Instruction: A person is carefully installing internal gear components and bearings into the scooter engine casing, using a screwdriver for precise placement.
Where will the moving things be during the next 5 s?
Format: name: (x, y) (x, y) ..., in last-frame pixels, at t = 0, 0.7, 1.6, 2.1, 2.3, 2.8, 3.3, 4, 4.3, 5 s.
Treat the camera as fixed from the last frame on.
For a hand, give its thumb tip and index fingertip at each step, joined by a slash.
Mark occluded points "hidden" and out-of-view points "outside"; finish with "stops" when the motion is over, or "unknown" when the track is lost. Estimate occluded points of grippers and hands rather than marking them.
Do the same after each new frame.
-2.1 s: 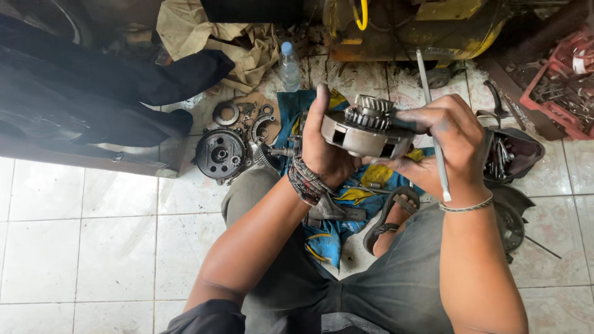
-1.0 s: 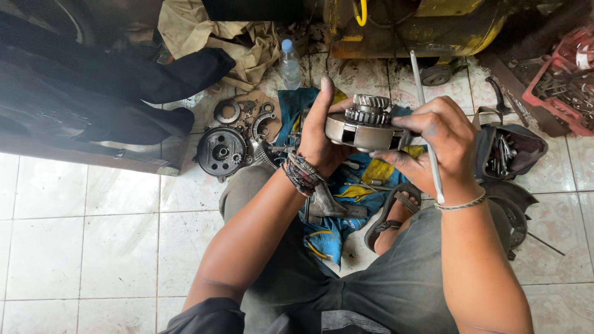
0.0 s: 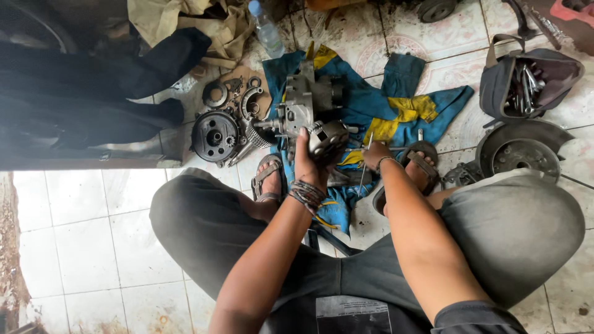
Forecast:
clutch drum with gears: (327, 138) (335, 153) (348, 145) (341, 136) (340, 127) (332, 122) (327, 121) stops
left hand: (300, 130)/(333, 137) (321, 147)/(328, 160) (351, 155)/(337, 156) (312, 139)/(274, 119) (312, 123)/(282, 126) stops
right hand: (360, 148)/(369, 155) (358, 164)/(364, 172) (348, 127)/(346, 132) (340, 116)/(338, 123) (336, 109)/(336, 120) (326, 108)/(327, 115) (321, 108)/(323, 115) (323, 117)/(326, 108) (318, 110)/(323, 107) (325, 108)/(326, 109)

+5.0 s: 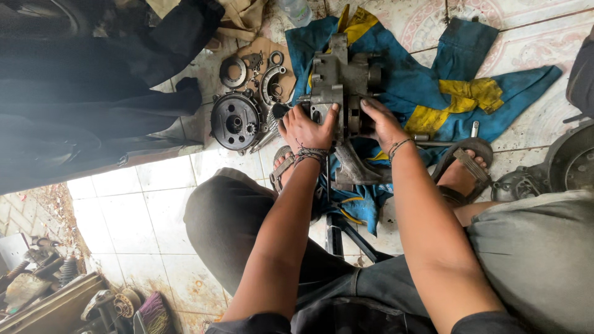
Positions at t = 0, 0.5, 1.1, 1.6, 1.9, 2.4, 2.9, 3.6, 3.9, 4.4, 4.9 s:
left hand: (339, 114)/(305, 114) (338, 113)/(306, 114) (339, 113)/(308, 117) (338, 112)/(306, 115) (336, 112)/(303, 113) (335, 113)/(304, 115) (338, 110)/(305, 113) (289, 114)/(275, 122) (296, 116)/(294, 126) (296, 129)/(299, 126) (294, 116)/(291, 125)
right hand: (358, 99)/(359, 96) (352, 109)/(356, 102) (349, 97)/(356, 104) (391, 101)/(393, 107) (412, 129)/(413, 128) (394, 124)/(400, 132) (382, 111)/(382, 111) (358, 117)/(357, 112) (355, 116)/(355, 114) (354, 118)/(355, 114) (358, 115)/(359, 115)

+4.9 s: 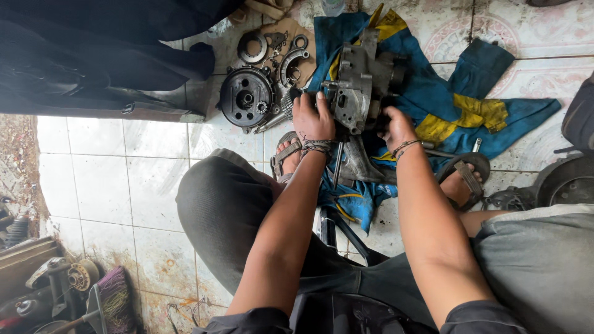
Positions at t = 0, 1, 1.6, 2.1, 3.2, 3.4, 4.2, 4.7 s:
left hand: (321, 98)/(314, 108) (344, 98)/(318, 85) stops
right hand: (379, 112)/(378, 113) (385, 101)/(378, 109) (376, 114)/(374, 112) stops

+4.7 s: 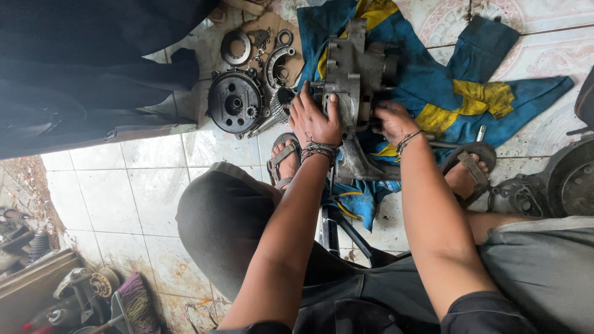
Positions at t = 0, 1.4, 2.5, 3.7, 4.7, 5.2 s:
right hand: (369, 113)/(370, 112) (366, 111)/(365, 114) (375, 105)/(373, 108) (379, 84)/(375, 111) (368, 114)/(368, 114) (373, 114)/(372, 116)

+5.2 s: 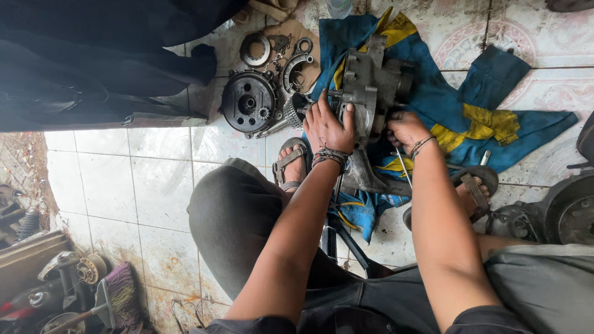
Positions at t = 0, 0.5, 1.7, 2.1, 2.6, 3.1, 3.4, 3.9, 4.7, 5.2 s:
left hand: (351, 112)/(325, 96) (351, 112)/(325, 96) (352, 112)/(325, 97) (352, 112)/(325, 97) (351, 112)/(325, 97) (351, 113)/(324, 97) (351, 113)/(325, 97) (351, 112)/(324, 97) (347, 108)/(322, 96) (308, 109)/(305, 104)
right hand: (383, 127)/(382, 129) (381, 126)/(380, 127) (390, 121)/(389, 120) (392, 114)/(385, 127) (381, 128)/(382, 127) (386, 119)/(385, 126) (386, 114)/(384, 126) (387, 119)/(385, 129) (384, 117)/(384, 123) (377, 125)/(374, 124)

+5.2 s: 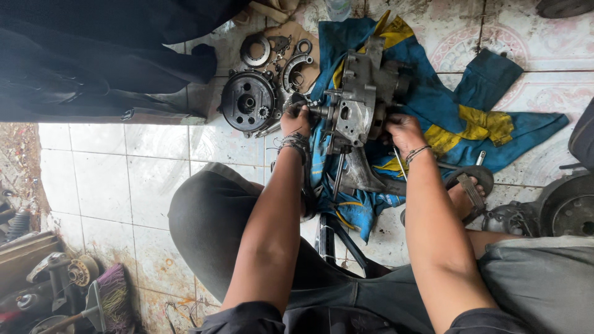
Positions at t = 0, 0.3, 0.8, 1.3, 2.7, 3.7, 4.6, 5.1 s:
left hand: (309, 106)/(306, 102) (310, 104)/(308, 111) stops

